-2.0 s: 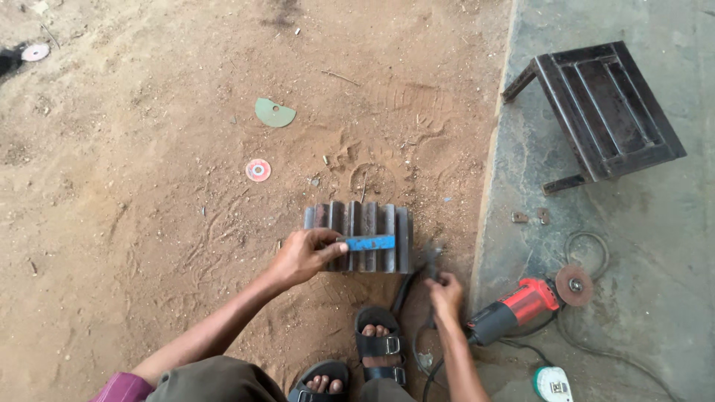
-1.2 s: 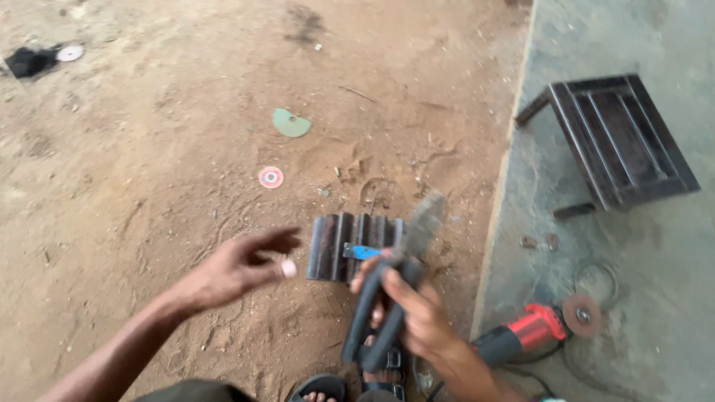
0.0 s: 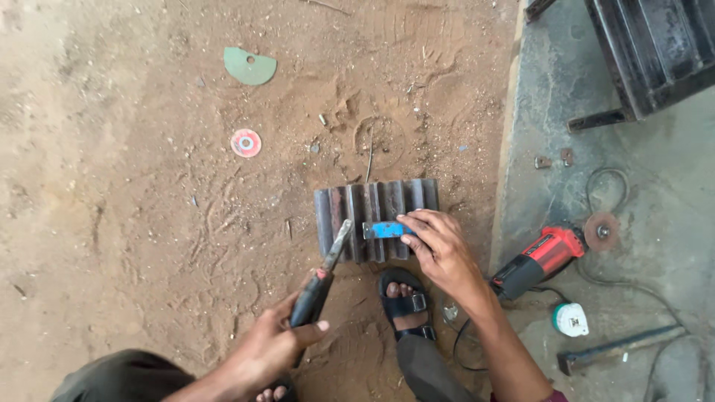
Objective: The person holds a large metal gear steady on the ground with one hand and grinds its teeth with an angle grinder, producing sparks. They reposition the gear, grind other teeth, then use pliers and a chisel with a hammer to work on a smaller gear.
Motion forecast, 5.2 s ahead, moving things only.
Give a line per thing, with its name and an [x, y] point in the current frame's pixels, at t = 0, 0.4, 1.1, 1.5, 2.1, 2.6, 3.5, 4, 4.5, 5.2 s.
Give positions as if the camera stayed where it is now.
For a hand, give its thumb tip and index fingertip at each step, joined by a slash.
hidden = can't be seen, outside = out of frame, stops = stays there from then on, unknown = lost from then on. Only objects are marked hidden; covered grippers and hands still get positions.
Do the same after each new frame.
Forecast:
black-handled pliers: [317, 285] [326, 275] [328, 265] [321, 268] [318, 255] [332, 243] [335, 241] [333, 230] [344, 241] [345, 240]
blue metal strip: [391, 230] [388, 225] [389, 224] [390, 225] [393, 212] [403, 205] [403, 203] [400, 195] [411, 205] [411, 205]
large wooden-handled hammer: hidden hidden hidden hidden hidden hidden hidden hidden outside [459, 316]
left hand: [323, 327]/[310, 289] [333, 321]/[311, 277] [333, 316]/[309, 262] [318, 303]/[312, 285] [322, 282]/[316, 272] [334, 265]/[327, 270] [339, 266]/[329, 270] [344, 258]/[326, 263] [345, 265]/[332, 271] [344, 266]/[338, 268]
right hand: [406, 238]/[402, 217] [401, 235]/[398, 215] [395, 233]/[390, 214] [396, 232]/[395, 209] [472, 385]/[491, 367] [555, 361]/[567, 330] [455, 289]/[466, 272] outside outside [450, 323]/[451, 305]

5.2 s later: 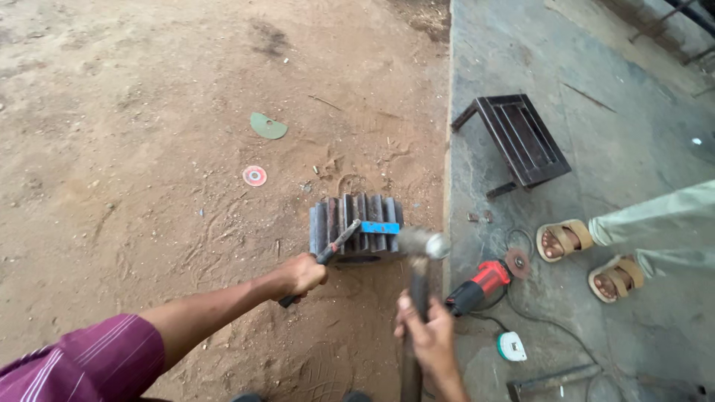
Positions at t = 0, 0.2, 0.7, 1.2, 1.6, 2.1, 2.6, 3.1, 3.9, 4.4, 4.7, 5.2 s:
black-handled pliers: [324, 257] [325, 258] [327, 259] [319, 259] [312, 260] [311, 259] [332, 257] [331, 256] [327, 253] [323, 255] [313, 253] [308, 249]
large wooden-handled hammer: [418, 293] [528, 284] [544, 275] [451, 277] [427, 265] [556, 287] [549, 276] [419, 266] [445, 273] [418, 276] [654, 344] [510, 262]
left hand: [322, 277]/[314, 284] [321, 277]/[312, 286] [321, 275]/[311, 285] [316, 271]/[307, 279] [307, 280]/[300, 286] [305, 280]/[299, 287] [325, 273]/[314, 287] [322, 276]/[313, 286] [328, 269]/[319, 281] [320, 271]/[310, 280] [304, 273]/[300, 281] [301, 267]/[293, 273]
right hand: [410, 304]/[411, 299] [507, 305]/[479, 275] [536, 304]/[499, 285] [457, 290]/[436, 294] [409, 268]/[408, 276] [498, 310]/[470, 285] [528, 327]/[500, 305] [398, 284]/[399, 290] [438, 304]/[431, 315] [408, 299]/[403, 305] [584, 359]/[560, 332] [483, 322]/[480, 313]

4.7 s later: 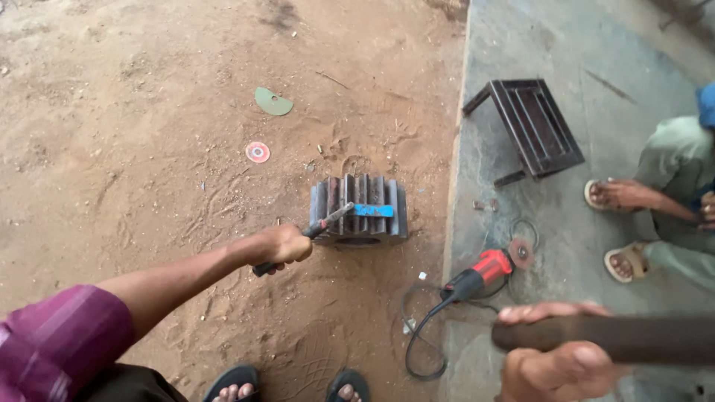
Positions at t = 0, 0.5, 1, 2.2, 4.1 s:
large wooden-handled hammer: [637, 338] [502, 250] [437, 247] [414, 260] [415, 257]
left hand: [301, 253]/[296, 261] [297, 247]/[289, 252] [299, 245]/[291, 249] [317, 241]/[311, 249] [318, 234]/[306, 244]
right hand: [564, 349]/[546, 322] [471, 309]/[469, 300] [422, 287]/[420, 298] [397, 276]/[402, 285] [399, 296]/[410, 304]

